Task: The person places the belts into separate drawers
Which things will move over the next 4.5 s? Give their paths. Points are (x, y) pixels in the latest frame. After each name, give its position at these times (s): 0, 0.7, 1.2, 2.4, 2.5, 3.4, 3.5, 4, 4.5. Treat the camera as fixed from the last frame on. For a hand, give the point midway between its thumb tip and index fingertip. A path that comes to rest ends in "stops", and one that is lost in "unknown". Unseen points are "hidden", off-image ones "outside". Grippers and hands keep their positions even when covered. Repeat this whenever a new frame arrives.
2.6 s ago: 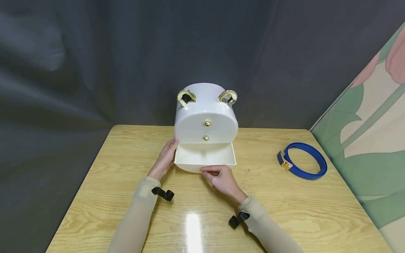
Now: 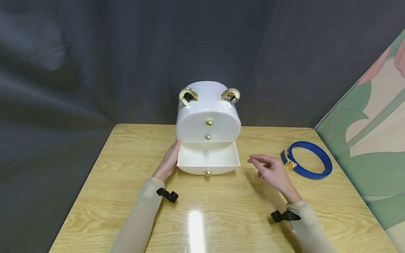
coiled blue belt with gold buckle: (308, 160) (308, 160) (308, 160) (307, 159) (306, 158) (303, 154) stops
right hand: (255, 159) (284, 157) (296, 158) (295, 160) (296, 160) (299, 159) stops

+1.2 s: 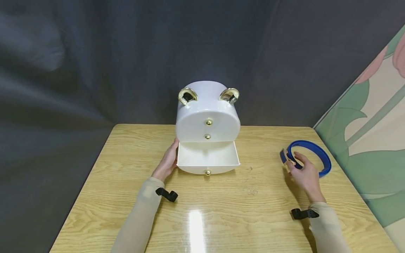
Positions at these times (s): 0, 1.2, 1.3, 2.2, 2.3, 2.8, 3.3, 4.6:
coiled blue belt with gold buckle: (307, 159) (306, 158) (305, 157) (302, 153) (302, 153) (302, 153) (301, 152) (294, 151)

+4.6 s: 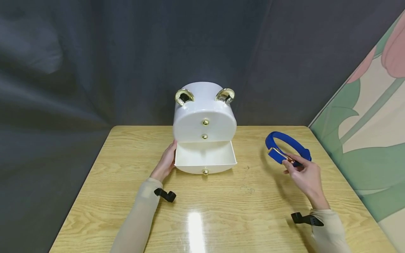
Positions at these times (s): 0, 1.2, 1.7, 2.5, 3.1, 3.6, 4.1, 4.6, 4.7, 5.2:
coiled blue belt with gold buckle: (288, 149) (269, 150) (251, 154) (225, 158) (215, 158) (211, 156) (208, 155) (206, 153) stops
right hand: (289, 158) (274, 162) (260, 167) (238, 170) (228, 167) (220, 164) (215, 163) (213, 160) (212, 159) (209, 158)

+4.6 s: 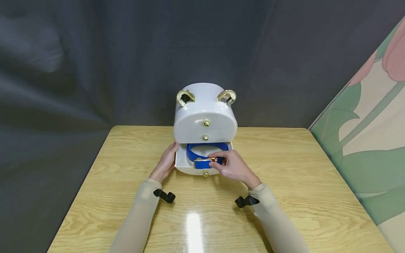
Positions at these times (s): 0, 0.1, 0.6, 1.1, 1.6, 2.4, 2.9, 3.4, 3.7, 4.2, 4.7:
right hand: (213, 162) (213, 160) (210, 159) (208, 162) (208, 164) (216, 158) (210, 172) (207, 177) (206, 175) (206, 172) (206, 170)

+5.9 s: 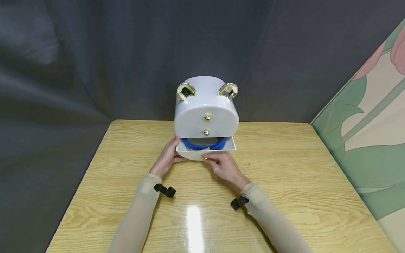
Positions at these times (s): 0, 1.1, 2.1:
right hand: (208, 159) (208, 150) (207, 145)

